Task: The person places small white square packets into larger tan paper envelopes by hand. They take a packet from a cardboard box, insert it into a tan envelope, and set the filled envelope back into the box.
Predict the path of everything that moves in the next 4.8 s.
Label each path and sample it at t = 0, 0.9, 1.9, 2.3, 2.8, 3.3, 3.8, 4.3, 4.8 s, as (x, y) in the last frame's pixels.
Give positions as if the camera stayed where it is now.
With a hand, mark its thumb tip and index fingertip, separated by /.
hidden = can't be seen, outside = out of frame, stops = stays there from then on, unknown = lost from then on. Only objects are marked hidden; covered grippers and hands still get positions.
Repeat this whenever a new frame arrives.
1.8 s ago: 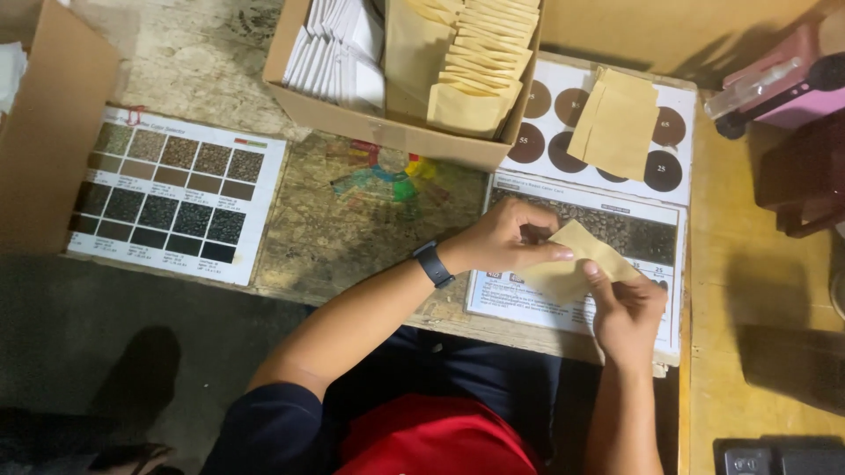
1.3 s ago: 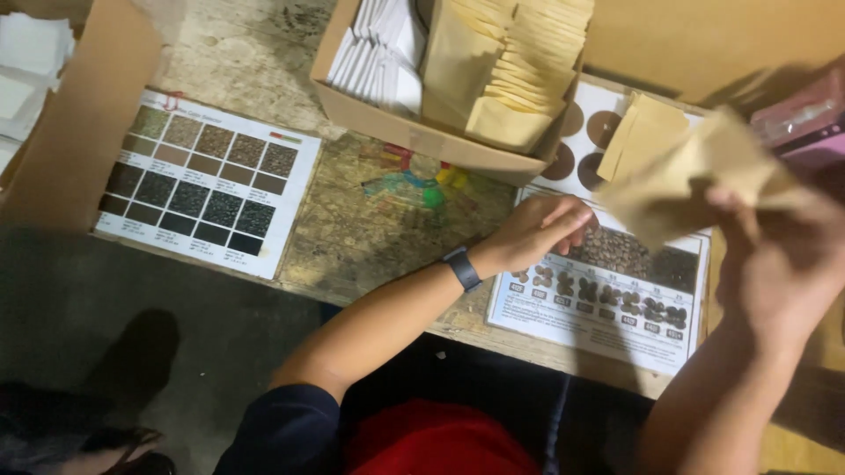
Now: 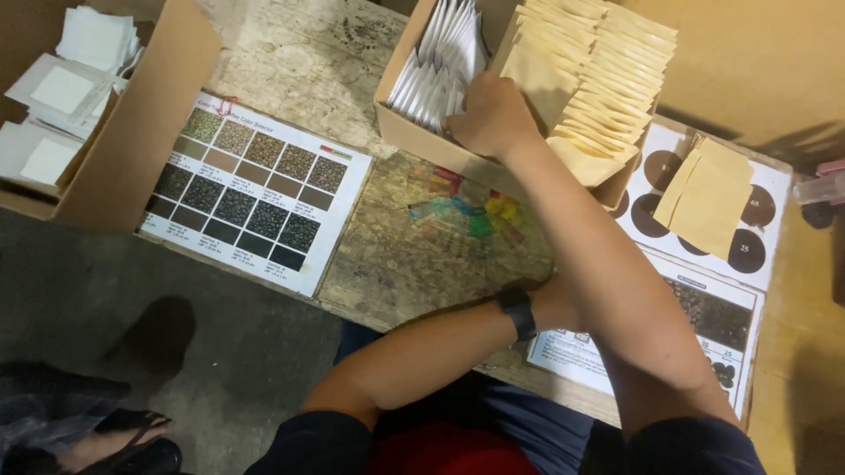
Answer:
small white square packet: (453, 103) (562, 121) (654, 328) (646, 334) (631, 341) (646, 341) (665, 340) (694, 339) (673, 322)
left hand: (611, 306)/(609, 299) (632, 296)/(617, 298) (647, 289)/(651, 293) (650, 306)/(656, 306) (663, 322)/(665, 326) (666, 324)/(665, 327) (663, 314)/(663, 315) (667, 330)/(662, 328) (669, 307)/(668, 306)
right hand: (447, 122)/(475, 128) (601, 127)/(608, 138) (634, 342)/(631, 331) (616, 344)/(613, 334) (623, 339)/(625, 326) (638, 339)/(640, 329) (653, 336)/(656, 326) (683, 335)/(679, 327) (670, 334)/(657, 327)

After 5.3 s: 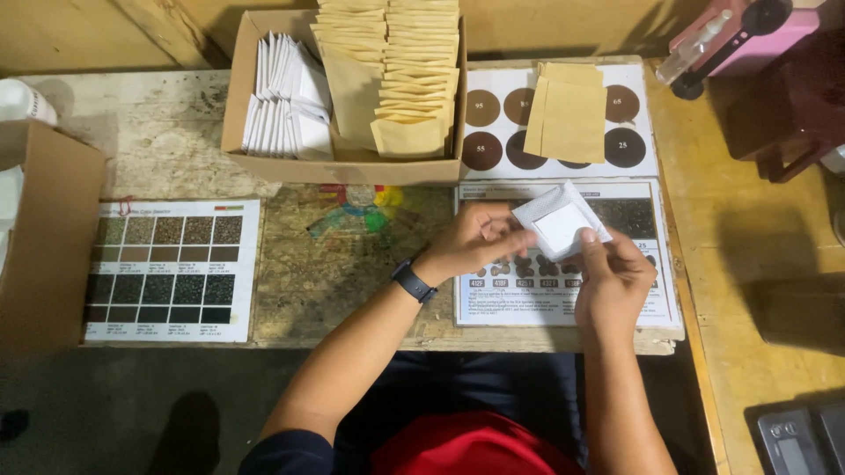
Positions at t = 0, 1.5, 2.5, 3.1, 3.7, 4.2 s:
small white square packet: (560, 222) (556, 221) (542, 241) (547, 226) stops
left hand: (534, 239)/(534, 243) (537, 238)/(529, 248) (539, 237)/(544, 224) (532, 223)/(528, 219) (514, 208)/(493, 165) (524, 217)/(512, 174)
right hand: (585, 227)/(585, 221) (569, 237)/(551, 262) (560, 244)/(557, 240) (528, 249)/(539, 230) (592, 219)/(615, 199) (580, 155)/(572, 150)

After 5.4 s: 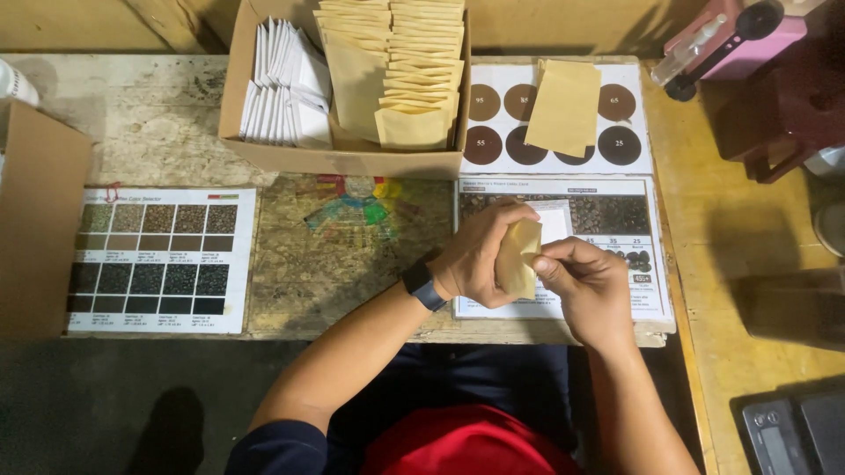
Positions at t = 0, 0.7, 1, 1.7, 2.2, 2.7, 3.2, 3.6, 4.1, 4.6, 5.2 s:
tan paper envelope: (518, 257) (517, 265) (518, 264) (539, 259) (539, 256) (543, 254) (541, 256) (546, 268) (548, 259) (564, 230) (510, 237)
left hand: (522, 281)/(539, 216) (534, 289)/(543, 232) (535, 290)/(542, 233) (524, 282)/(561, 217) (517, 271)/(562, 212) (541, 279)/(556, 213) (524, 271)/(548, 214) (523, 266)/(555, 230) (515, 259)/(551, 222) (507, 233)/(504, 152) (512, 213)/(517, 181)
right hand: (532, 256)/(534, 258) (524, 267)/(529, 262) (524, 273)/(526, 262) (557, 265)/(554, 259) (562, 255)/(557, 264) (516, 292)/(534, 283) (553, 284)/(557, 313) (559, 287)/(560, 320) (566, 279)/(551, 305) (601, 278)/(590, 295) (541, 276)/(529, 265)

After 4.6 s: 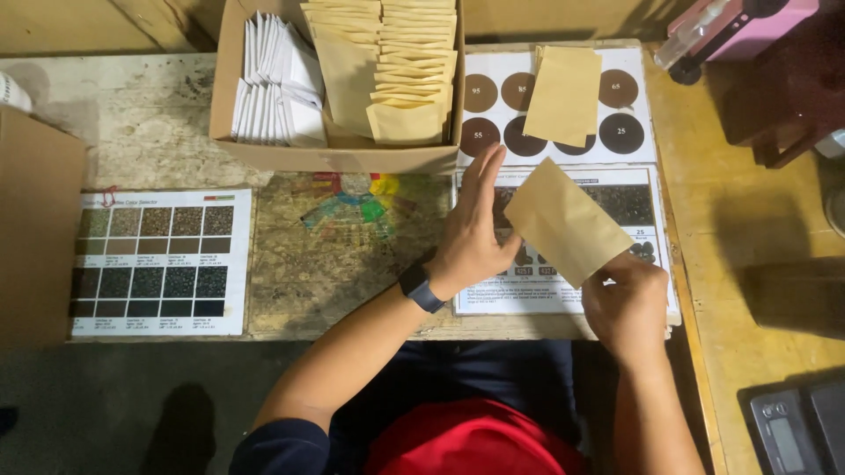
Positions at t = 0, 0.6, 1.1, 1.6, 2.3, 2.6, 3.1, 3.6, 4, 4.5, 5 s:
small white square packet: (554, 211) (554, 211) (554, 211) (554, 211) (554, 211) (555, 217) (580, 254) (571, 286) (562, 274) (559, 263) (570, 262)
tan paper envelope: (565, 223) (511, 233) (490, 214) (489, 216) (484, 209) (484, 210) (484, 211) (494, 216) (493, 213) (493, 210) (504, 209)
left hand: (507, 227)/(501, 144) (513, 205)/(517, 173) (483, 204)/(494, 145) (488, 196)/(499, 146) (481, 190)/(479, 139) (484, 194)/(481, 139) (489, 198)/(482, 141) (496, 203)/(493, 144) (502, 204)/(487, 135) (507, 208)/(482, 128) (524, 223)/(519, 144)
right hand: (605, 270)/(593, 288) (543, 271)/(530, 259) (498, 272)/(502, 266) (482, 279)/(506, 296) (563, 232)/(575, 222) (553, 246)/(577, 220) (584, 248)/(585, 235) (546, 272)/(551, 253) (551, 263)/(560, 251) (530, 272)/(539, 256) (532, 272)/(546, 255)

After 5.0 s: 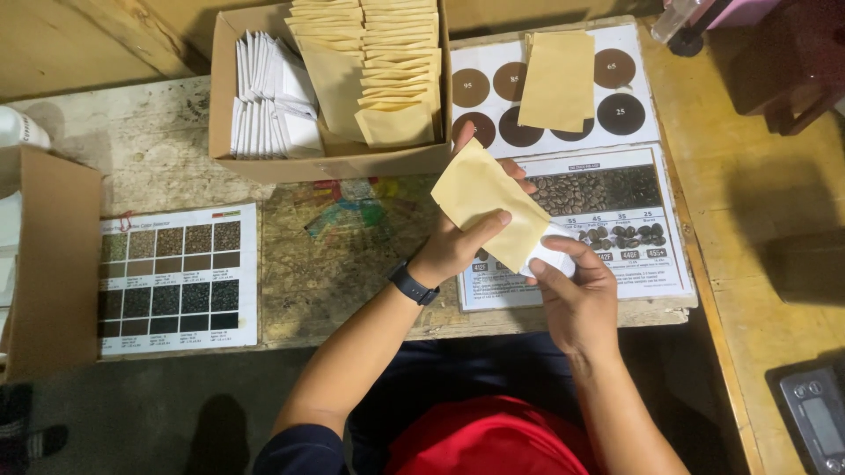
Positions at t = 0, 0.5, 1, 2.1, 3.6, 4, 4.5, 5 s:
small white square packet: (551, 253) (557, 254) (552, 250) (524, 260) (519, 258) (521, 255) (520, 257) (530, 261)
tan paper envelope: (490, 205) (490, 205) (491, 198) (492, 189) (496, 186) (501, 188) (500, 187) (513, 201)
left hand: (511, 216)/(500, 137) (527, 231)/(545, 185) (528, 233)/(550, 187) (520, 226)/(552, 206) (506, 208)/(539, 190) (521, 214)/(543, 214) (528, 200)/(552, 220) (529, 228)/(560, 227)
right hand: (530, 265)/(543, 247) (527, 261)/(549, 246) (522, 257)/(564, 227) (515, 253)/(508, 249) (515, 251)/(508, 241) (521, 248)/(521, 228) (523, 251)/(522, 231) (531, 246)/(529, 233)

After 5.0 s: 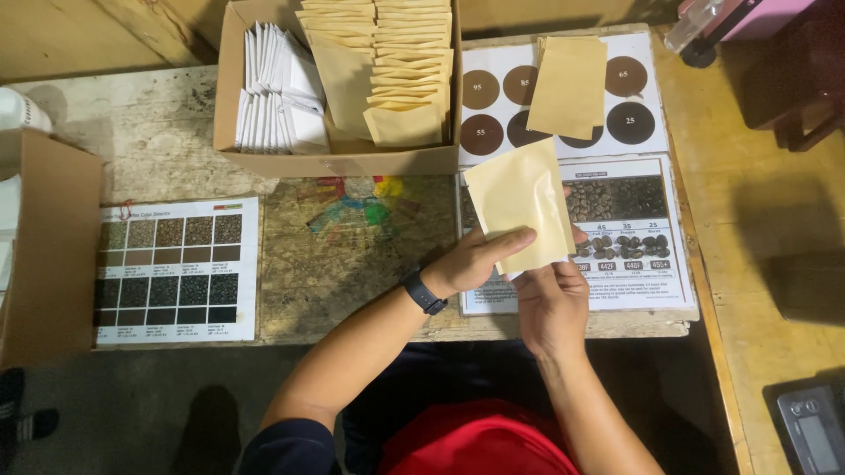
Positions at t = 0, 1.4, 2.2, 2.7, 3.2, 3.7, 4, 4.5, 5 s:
tan paper envelope: (520, 206) (555, 244) (560, 255) (551, 237) (542, 243) (556, 229) (552, 232) (547, 223) (564, 189)
left hand: (536, 234)/(567, 235) (528, 228)/(539, 231) (550, 247)/(556, 238) (532, 225)/(533, 224) (539, 230)/(530, 246) (539, 232)/(521, 250) (535, 233)/(525, 245) (527, 220)/(523, 233) (536, 219)/(536, 225)
right hand: (535, 252)/(534, 238) (587, 252)/(584, 239) (547, 242)/(560, 236) (557, 237)/(564, 228) (553, 234)/(553, 232) (574, 228)/(570, 226) (558, 233)/(555, 230) (556, 236)/(549, 228) (547, 240)/(541, 243)

